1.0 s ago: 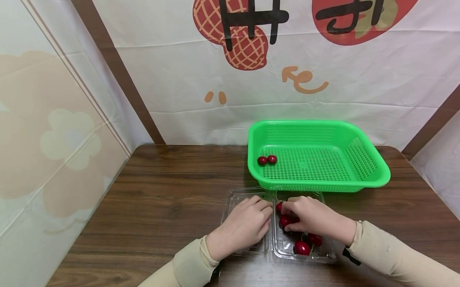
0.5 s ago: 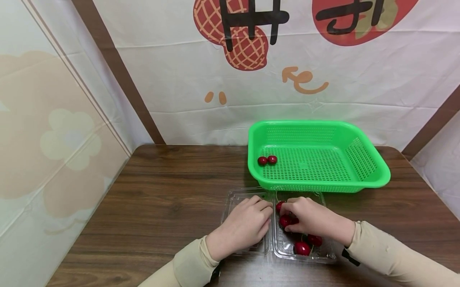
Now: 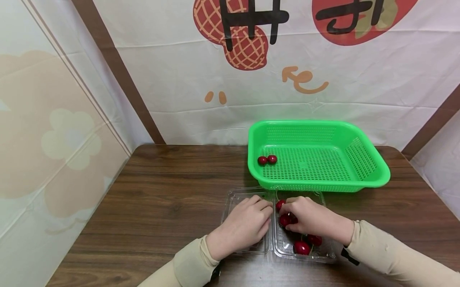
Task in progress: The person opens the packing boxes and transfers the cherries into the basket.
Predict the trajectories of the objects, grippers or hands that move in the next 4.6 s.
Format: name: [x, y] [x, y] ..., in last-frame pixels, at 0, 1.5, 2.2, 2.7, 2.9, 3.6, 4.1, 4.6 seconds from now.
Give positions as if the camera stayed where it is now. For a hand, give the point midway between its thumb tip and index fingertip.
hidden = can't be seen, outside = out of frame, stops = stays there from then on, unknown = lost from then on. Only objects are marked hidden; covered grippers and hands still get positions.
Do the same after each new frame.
dark red cherry: [286, 220] [290, 212] [293, 208] [294, 205] [294, 203] [296, 199] [296, 193] [295, 183]
right hand: [274, 221] [279, 213] [281, 209] [283, 206] [283, 204] [284, 201] [284, 194] [283, 185]

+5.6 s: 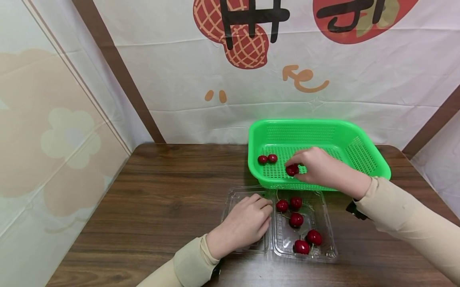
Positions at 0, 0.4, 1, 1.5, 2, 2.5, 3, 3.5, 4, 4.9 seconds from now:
dark red cherry: [292, 170] [291, 165] [288, 160] [285, 157] [283, 153] stops
right hand: [280, 172] [279, 168] [277, 162] [275, 159] [272, 156] stops

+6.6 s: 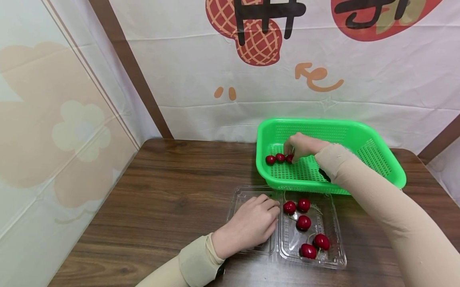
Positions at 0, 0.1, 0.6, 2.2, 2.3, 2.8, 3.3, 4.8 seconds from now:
right hand: [279, 160] [279, 159] [279, 159] [279, 150] [279, 151] [278, 158] [280, 164] [291, 184]

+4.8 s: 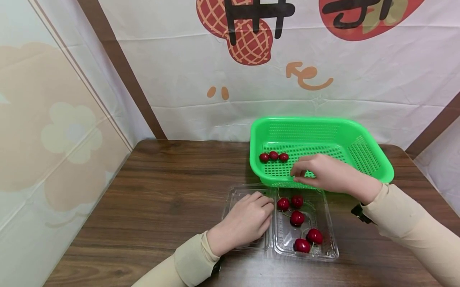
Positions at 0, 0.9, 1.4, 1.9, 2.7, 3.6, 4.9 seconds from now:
right hand: [284, 181] [287, 199] [287, 207] [289, 213] [286, 220] stops

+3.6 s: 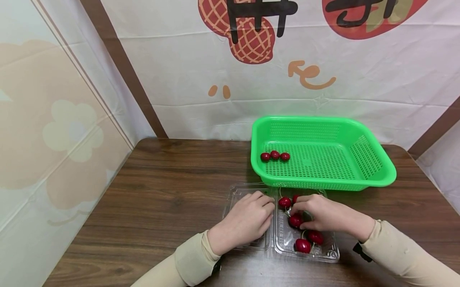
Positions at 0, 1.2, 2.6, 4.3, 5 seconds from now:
dark red cherry: [296, 220] [300, 218] [305, 208] [306, 193] [304, 180]
right hand: [285, 220] [289, 220] [294, 210] [295, 195] [293, 183]

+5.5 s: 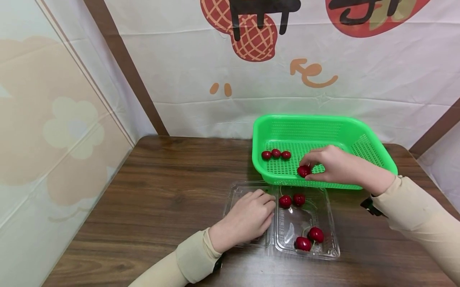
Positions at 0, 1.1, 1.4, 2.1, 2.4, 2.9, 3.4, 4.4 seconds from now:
dark red cherry: [304, 171] [304, 159] [303, 156] [301, 151] [300, 150] [299, 149] [296, 148] [296, 151]
right hand: [293, 175] [294, 162] [293, 160] [291, 155] [291, 154] [290, 151] [287, 151] [287, 153]

